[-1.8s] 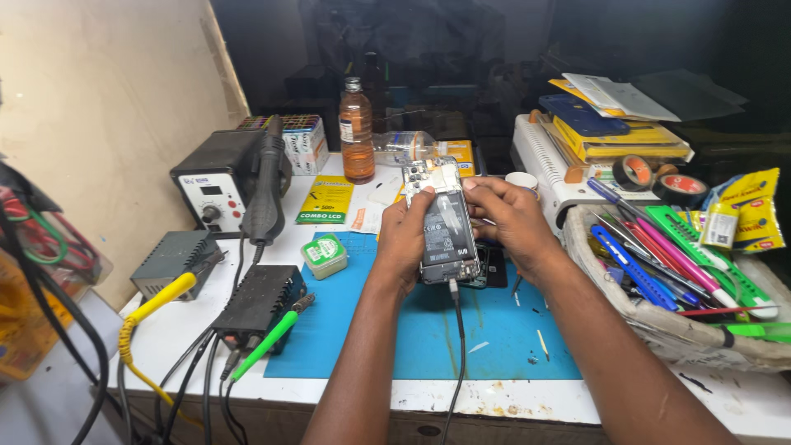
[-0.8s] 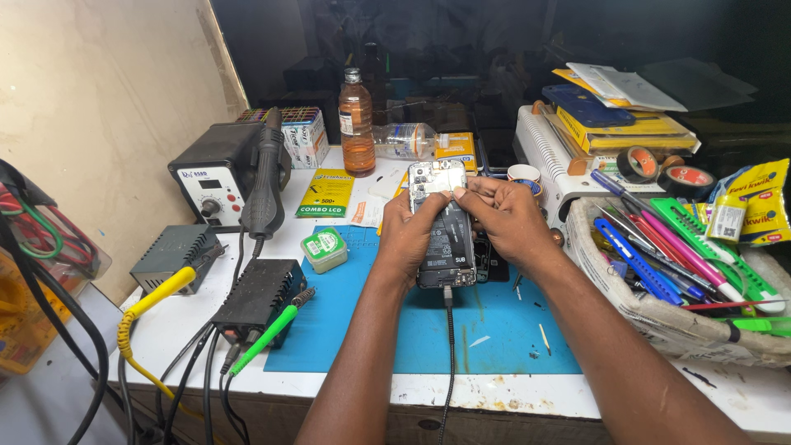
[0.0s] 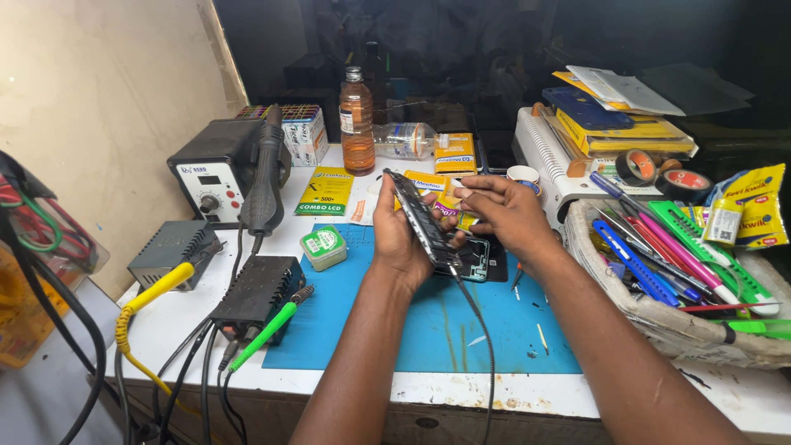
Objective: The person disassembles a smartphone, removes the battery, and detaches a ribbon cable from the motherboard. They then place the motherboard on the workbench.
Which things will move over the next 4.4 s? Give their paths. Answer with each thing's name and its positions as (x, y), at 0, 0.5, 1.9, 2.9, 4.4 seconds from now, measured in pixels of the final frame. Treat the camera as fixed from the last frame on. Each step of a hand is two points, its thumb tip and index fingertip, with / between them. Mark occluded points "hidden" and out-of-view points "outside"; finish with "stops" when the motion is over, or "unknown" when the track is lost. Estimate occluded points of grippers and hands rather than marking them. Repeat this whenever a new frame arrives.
opened smartphone with exposed battery: (421, 222) (410, 206) (424, 223) stops
black braided charging cable: (489, 349) (516, 322) (452, 364) (439, 370) (441, 371)
left hand: (378, 177)/(434, 192) (401, 178)/(388, 190) (417, 179)/(433, 181) (422, 180)/(437, 190) (430, 175)/(443, 197)
right hand: (465, 193)/(462, 183) (453, 194)/(440, 208) (453, 206)/(445, 211) stops

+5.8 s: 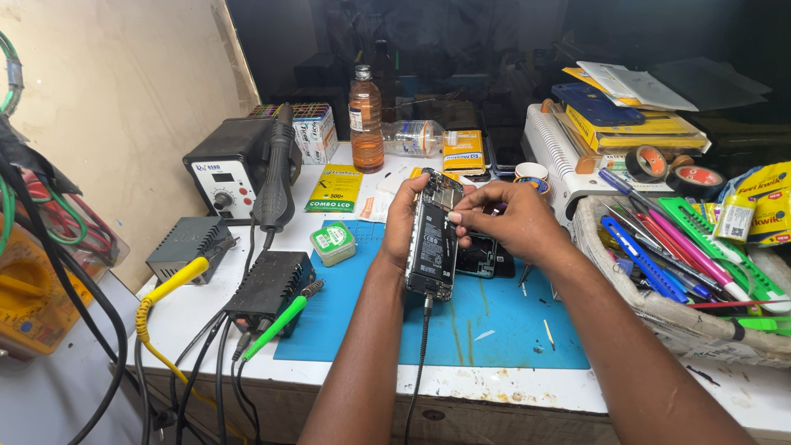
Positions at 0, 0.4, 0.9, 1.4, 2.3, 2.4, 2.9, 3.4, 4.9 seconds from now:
opened smartphone with exposed battery: (435, 235) (431, 228) (435, 232) (438, 234) (437, 230) (436, 229) (440, 232) (441, 232) (384, 217)
black braided charging cable: (420, 367) (433, 364) (430, 369) (431, 370) (426, 369) (426, 369) (430, 371) (433, 371) (487, 333)
left hand: (422, 175)/(471, 190) (409, 173)/(461, 177) (414, 174)/(465, 169) (421, 175)/(466, 169) (416, 172)/(465, 166) (415, 172)/(464, 167) (427, 172)/(472, 168) (428, 165)/(474, 165) (331, 197)/(368, 176)
right hand: (456, 219)/(460, 213) (462, 200)/(463, 203) (458, 200)/(455, 183) (459, 207)/(457, 203) (457, 201)/(457, 196) (457, 202)/(456, 195) (453, 202)/(458, 200) (449, 200)/(460, 199) (444, 226)/(431, 217)

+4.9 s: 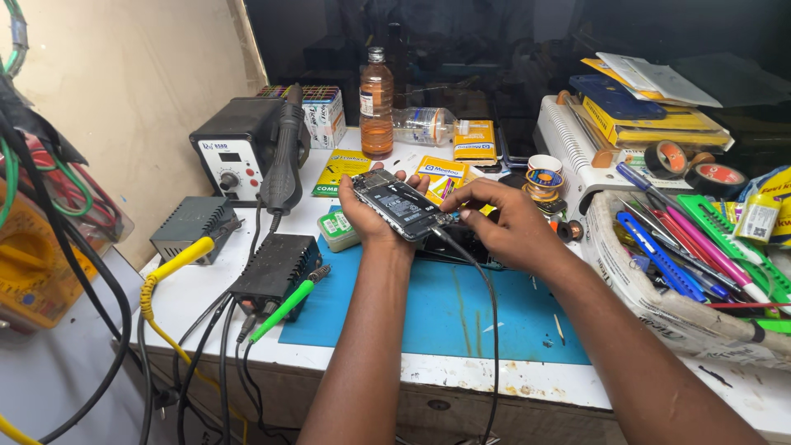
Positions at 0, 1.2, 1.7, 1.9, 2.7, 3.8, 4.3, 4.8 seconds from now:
opened smartphone with exposed battery: (395, 205) (401, 205) (441, 206) (441, 207) (449, 210) (455, 209) (442, 205) (436, 214)
black braided charging cable: (496, 326) (487, 330) (508, 349) (508, 349) (509, 352) (547, 347) (531, 347) (528, 348)
left hand: (343, 183)/(381, 163) (349, 178)/(383, 161) (409, 158)/(435, 155) (409, 156)/(435, 154) (413, 150)/(432, 139) (422, 151)/(437, 162) (395, 145)/(421, 157) (389, 151)/(416, 161)
right hand: (459, 216)/(446, 207) (459, 222)/(457, 183) (439, 247)/(448, 180) (440, 249)/(443, 184) (447, 257)/(442, 184) (464, 215)/(446, 182) (448, 239)/(436, 179) (440, 252)/(430, 189)

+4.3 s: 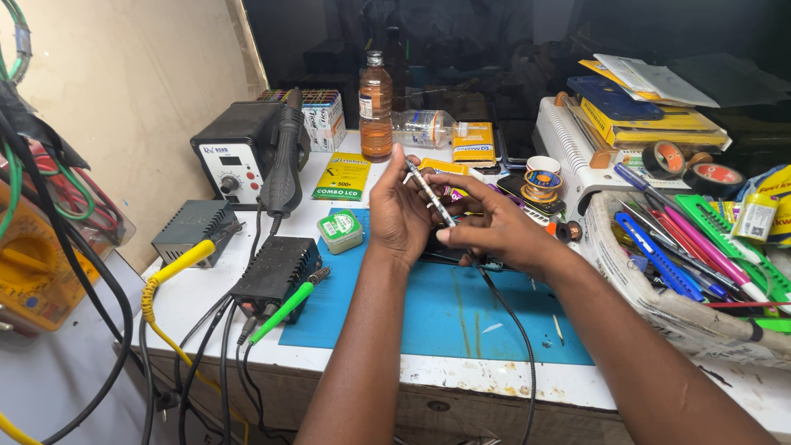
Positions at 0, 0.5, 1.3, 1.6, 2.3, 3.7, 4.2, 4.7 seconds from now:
black braided charging cable: (530, 349) (528, 349) (523, 353) (520, 353) (521, 352) (463, 368) (451, 368) (451, 368)
left hand: (391, 148)/(417, 160) (385, 155)/(413, 164) (380, 152)/(412, 164) (380, 153)/(415, 163) (381, 151)/(414, 160) (424, 158)/(436, 164) (430, 159)/(438, 162) (430, 162)/(437, 165)
right hand: (446, 241)/(433, 182) (437, 255)/(427, 192) (436, 250)/(426, 194) (434, 250)/(427, 194) (433, 243)/(424, 191) (462, 197)/(454, 205) (465, 203)/(456, 210) (464, 204)/(456, 210)

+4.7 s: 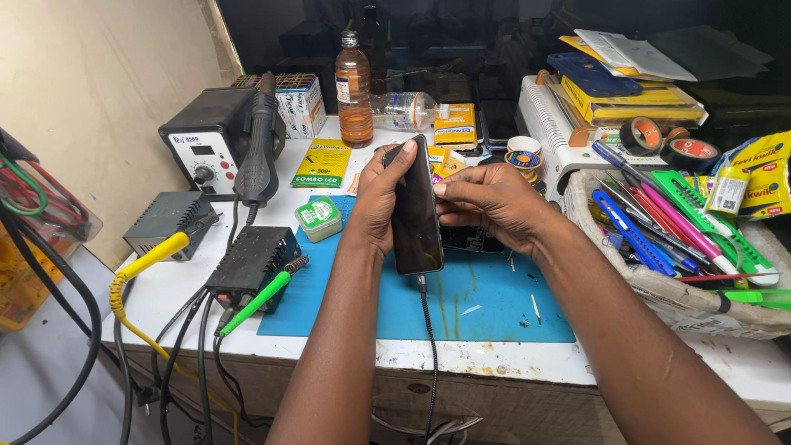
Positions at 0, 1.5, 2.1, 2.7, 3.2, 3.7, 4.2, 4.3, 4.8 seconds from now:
opened smartphone with exposed battery: (415, 205) (416, 206) (416, 208) (416, 208) (416, 208) (417, 207) (415, 204) (412, 201) (389, 182)
black braided charging cable: (435, 354) (435, 345) (435, 349) (435, 348) (436, 349) (436, 349) (446, 344) (460, 337) (476, 318)
left hand: (409, 145)/(417, 148) (408, 146)/(416, 149) (410, 146)/(417, 149) (410, 145)/(416, 149) (411, 146)/(417, 150) (412, 146)/(416, 151) (400, 142)/(409, 148) (387, 140)/(399, 145) (345, 137)/(390, 147)
right hand: (445, 188)/(438, 194) (444, 186)/(437, 195) (444, 188)/(437, 195) (444, 187)/(438, 195) (444, 187)/(437, 195) (444, 188)/(439, 196) (442, 181)/(432, 190) (440, 174)/(423, 186) (412, 210)/(412, 203)

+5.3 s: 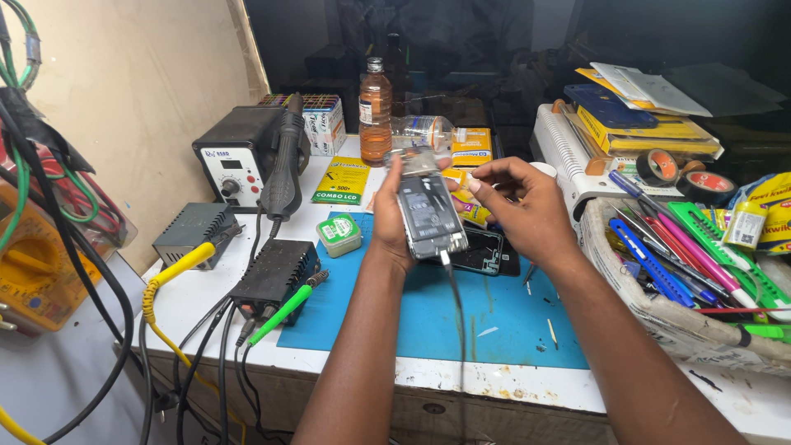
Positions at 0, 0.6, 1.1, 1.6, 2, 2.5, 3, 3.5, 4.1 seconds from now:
opened smartphone with exposed battery: (426, 205) (449, 220) (390, 201) (387, 201) (388, 198) (451, 218) stops
black braided charging cable: (462, 346) (436, 361) (500, 324) (490, 323) hidden hidden hidden hidden hidden
left hand: (392, 154)/(449, 160) (443, 162)/(477, 196) (375, 182)/(379, 161) (367, 187)/(369, 168) (365, 182)/(374, 161) (453, 205)/(475, 211) (456, 208)/(477, 213) (452, 203)/(478, 202) (454, 204)/(477, 206)
right hand: (473, 188)/(474, 178) (469, 203)/(472, 199) (447, 218)/(452, 228) (433, 223)/(435, 216) (441, 239)/(448, 257) (474, 194)/(475, 188) (472, 204)/(477, 199) (469, 203)/(470, 191) (471, 202)/(474, 190)

